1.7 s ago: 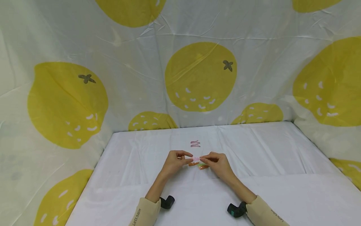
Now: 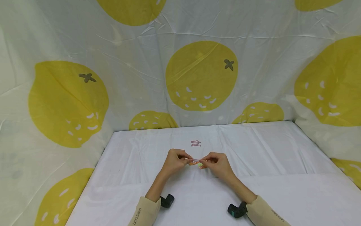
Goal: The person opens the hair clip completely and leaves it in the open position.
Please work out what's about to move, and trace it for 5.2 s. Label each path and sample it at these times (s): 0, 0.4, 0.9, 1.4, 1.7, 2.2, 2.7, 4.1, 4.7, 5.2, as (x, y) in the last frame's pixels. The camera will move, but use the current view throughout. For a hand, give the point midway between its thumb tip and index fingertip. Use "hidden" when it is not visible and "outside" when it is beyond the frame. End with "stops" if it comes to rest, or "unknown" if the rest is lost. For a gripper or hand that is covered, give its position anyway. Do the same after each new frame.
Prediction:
pink hair clip: (196, 160) (197, 161) (197, 161) (196, 160) (196, 159) (196, 159) (195, 159) (195, 153) (197, 149) (197, 147)
left hand: (190, 161) (189, 162) (189, 163) (189, 162) (189, 161) (189, 161) (188, 161) (188, 154) (189, 149) (189, 148)
right hand: (197, 162) (197, 163) (198, 163) (197, 163) (197, 162) (196, 161) (195, 161) (195, 155) (197, 151) (198, 149)

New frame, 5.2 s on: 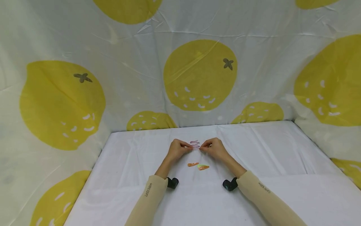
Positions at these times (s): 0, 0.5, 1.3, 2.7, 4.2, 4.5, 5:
left hand: (188, 149) (188, 149) (187, 149) (186, 148) (185, 161) (185, 166) (185, 167)
right hand: (197, 150) (197, 149) (196, 149) (197, 150) (198, 161) (196, 164) (195, 166)

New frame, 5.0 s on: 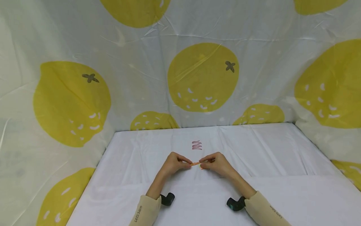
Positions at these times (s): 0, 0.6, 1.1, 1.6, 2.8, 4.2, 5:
right hand: (197, 165) (196, 166) (196, 167) (197, 165) (198, 160) stops

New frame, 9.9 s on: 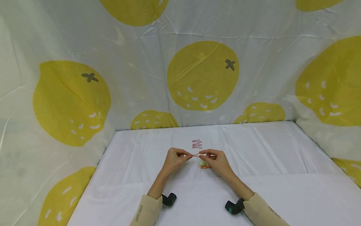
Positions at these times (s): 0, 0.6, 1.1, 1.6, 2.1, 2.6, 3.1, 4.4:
left hand: (189, 157) (189, 157) (189, 153) (190, 150) (189, 150) (189, 150) (189, 150) (190, 156)

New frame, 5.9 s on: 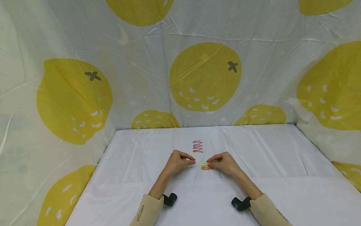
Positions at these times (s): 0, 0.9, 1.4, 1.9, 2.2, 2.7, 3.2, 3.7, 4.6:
light green hair clip: (205, 164) (204, 164) (201, 164) (200, 164) (200, 162) (199, 161) (199, 161) (199, 161) (199, 158)
right hand: (204, 164) (204, 165) (201, 166) (201, 166) (200, 164) (200, 163) (200, 164) (199, 163) (199, 160)

